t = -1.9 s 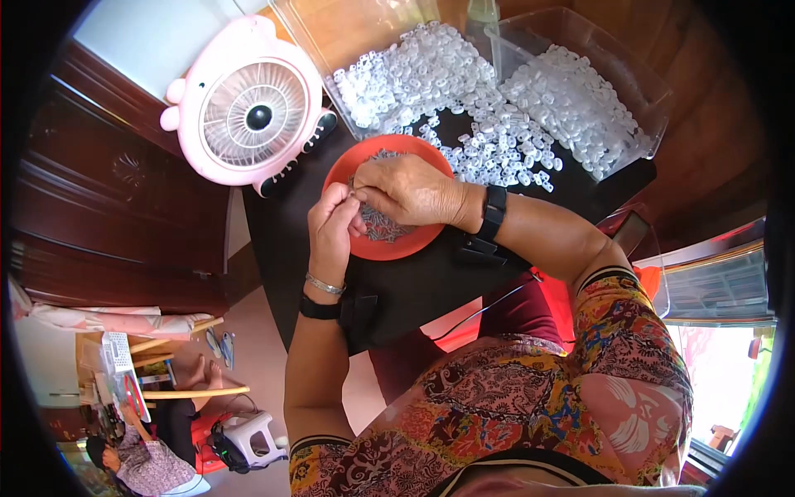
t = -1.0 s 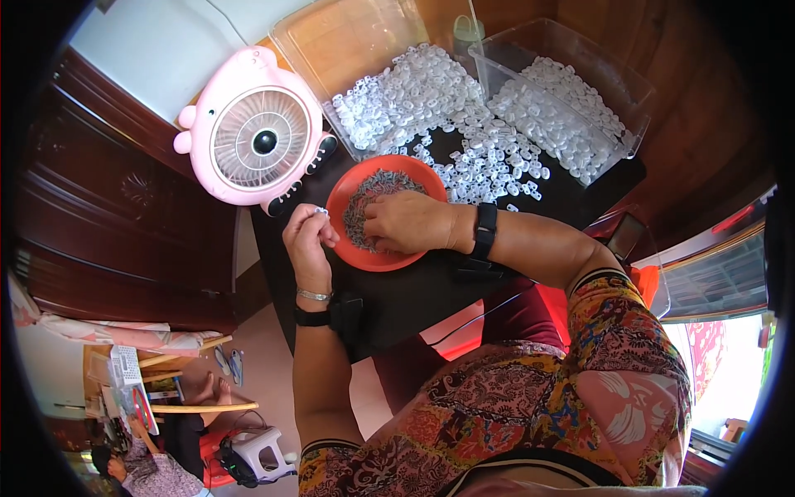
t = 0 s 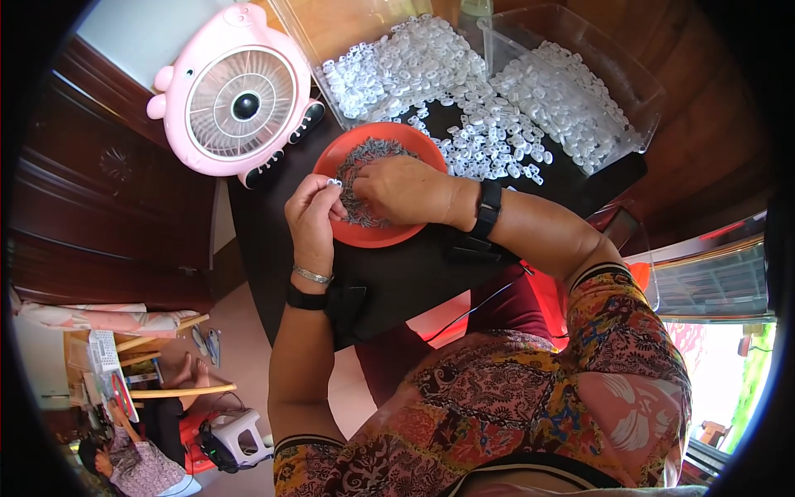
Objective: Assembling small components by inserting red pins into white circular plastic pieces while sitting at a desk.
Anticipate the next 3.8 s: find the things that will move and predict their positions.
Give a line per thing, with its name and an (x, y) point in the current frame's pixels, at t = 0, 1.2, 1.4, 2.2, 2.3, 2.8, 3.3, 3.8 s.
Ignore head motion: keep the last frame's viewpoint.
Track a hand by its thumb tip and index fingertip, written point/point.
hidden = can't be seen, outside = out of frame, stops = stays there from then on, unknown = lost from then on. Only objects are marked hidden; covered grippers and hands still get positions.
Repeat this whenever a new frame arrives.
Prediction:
white plastic piece with holes: (334, 183) (342, 180) (349, 182) stops
left hand: (333, 185)/(339, 191) (342, 184)/(347, 191) (350, 186)/(354, 192) (349, 189)/(354, 194) (345, 188)/(351, 194) (340, 185)/(349, 193) (342, 184)/(348, 192) (347, 187)/(355, 196)
right hand: (375, 203)/(370, 196) (348, 154)/(358, 164) (346, 158)/(358, 169) (346, 172)/(354, 177) (350, 172)/(355, 172) (354, 182)/(352, 180) stops

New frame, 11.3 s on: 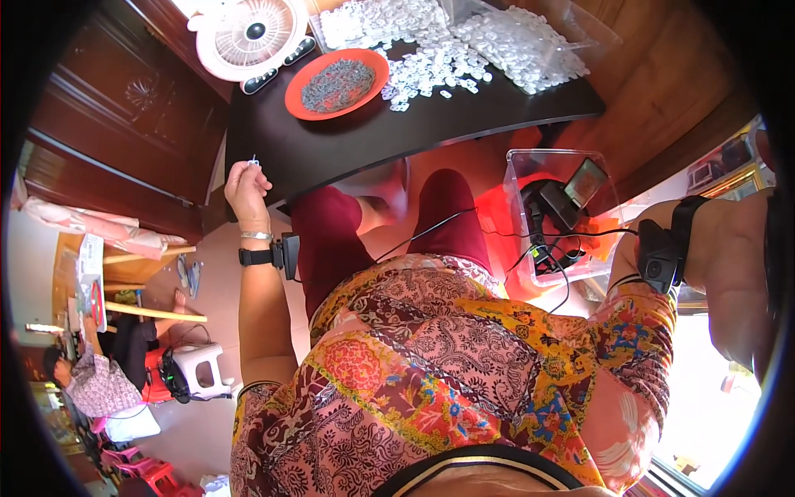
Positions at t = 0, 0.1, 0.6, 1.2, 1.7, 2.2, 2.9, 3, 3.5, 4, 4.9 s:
white plastic piece with holes: (253, 164) (255, 163) (254, 166) (255, 166) (260, 130) (276, 111) (359, 89) (364, 89) (324, 76) (315, 77) (321, 82)
small metal pin: (255, 157) (256, 156) (255, 160) (256, 160) (261, 124) (277, 106) (364, 86) (369, 87) (327, 71) hidden hidden
white oval plastic cap: hidden hidden hidden hidden hidden hidden (428, 53) (430, 53) (347, 40) (325, 67) (325, 70)
left hand: (251, 166)/(255, 169) (254, 164)/(257, 167) (254, 166)/(258, 168) (256, 165)/(260, 167) (258, 132)/(264, 136) (273, 112)/(279, 120) (352, 89)/(357, 98) (359, 89)/(362, 99) (319, 77)/(326, 84) (310, 76)/(318, 82) (317, 83)/(322, 91)
right hand: (742, 165)/(737, 138) (744, 171)/(740, 145) (759, 196)/(756, 173) unknown

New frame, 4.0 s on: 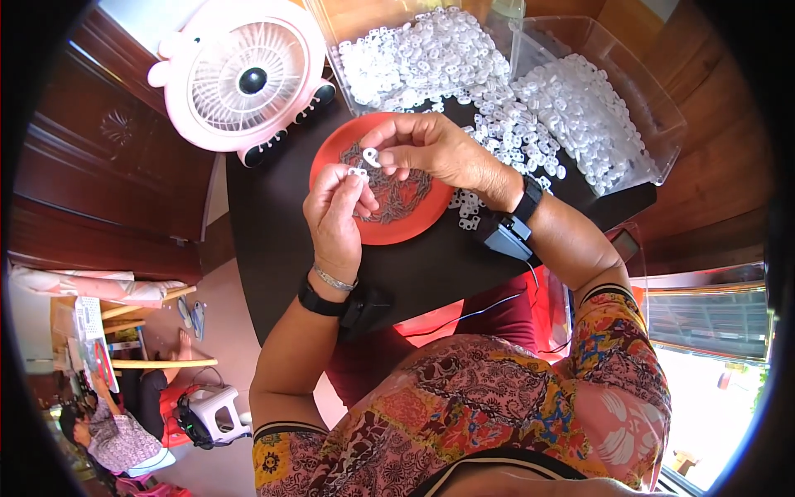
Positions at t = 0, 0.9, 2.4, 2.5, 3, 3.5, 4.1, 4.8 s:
white oval plastic cap: (371, 157) (372, 162) (371, 175) (371, 176) (372, 177) (374, 177) (369, 179) (364, 180)
left hand: (352, 173)/(362, 181) (360, 180)/(367, 191) (360, 173)/(376, 181) (358, 172)/(374, 181) (357, 179)/(378, 190) (357, 176)/(379, 185) (362, 178)/(377, 191) (348, 175)/(367, 185)
right hand: (381, 160)/(364, 149) (379, 163)/(365, 156) (371, 200)/(362, 167) (371, 202)/(362, 169) (372, 200)/(366, 179) (373, 201)/(366, 173) (375, 199)/(382, 185) (371, 207)/(367, 175)

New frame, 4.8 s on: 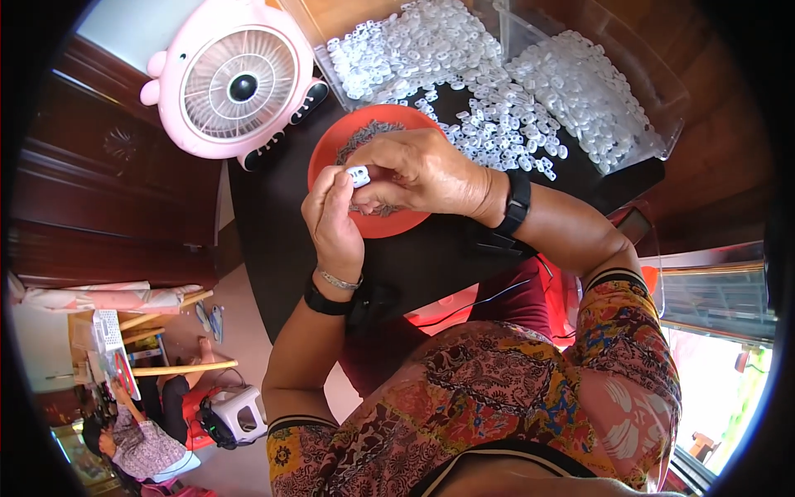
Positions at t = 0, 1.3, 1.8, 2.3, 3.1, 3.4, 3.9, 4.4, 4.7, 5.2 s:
white oval plastic cap: (358, 175) (361, 168) (335, 163) (346, 164) (346, 163) (347, 164) (347, 164) (353, 166) stops
right hand: (367, 201)/(360, 170) (371, 179)/(376, 178) (368, 170)/(367, 175) stops

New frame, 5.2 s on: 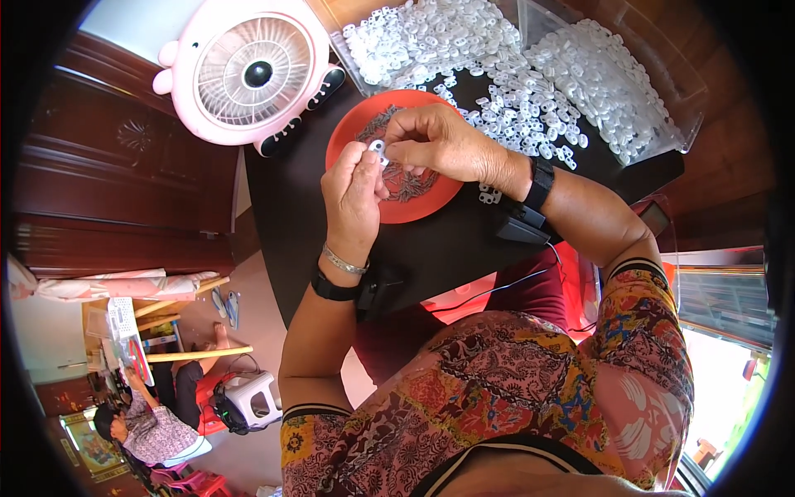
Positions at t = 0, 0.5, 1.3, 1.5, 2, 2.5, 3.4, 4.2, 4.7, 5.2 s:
white oval plastic cap: (376, 148) (373, 148) (360, 148) (363, 147) (367, 149) (372, 148) (377, 153) (372, 155) (368, 151) (362, 150)
left hand: (372, 150)/(377, 167) (363, 151)/(382, 159) (352, 151)/(367, 159) (354, 151)/(369, 157) (357, 153)/(372, 160) (363, 152)/(378, 162) (368, 152)/(381, 164) (366, 156)/(377, 165) (363, 155)/(376, 164) (358, 153)/(370, 164)
right hand: (388, 154)/(391, 156) (385, 160)/(389, 159) (383, 165)/(390, 170) (385, 165)/(391, 171) (384, 164)/(390, 168) (382, 160)/(387, 165) (385, 177)/(378, 151) (384, 178)/(373, 152) (384, 168)/(392, 165) (385, 167)/(398, 166)

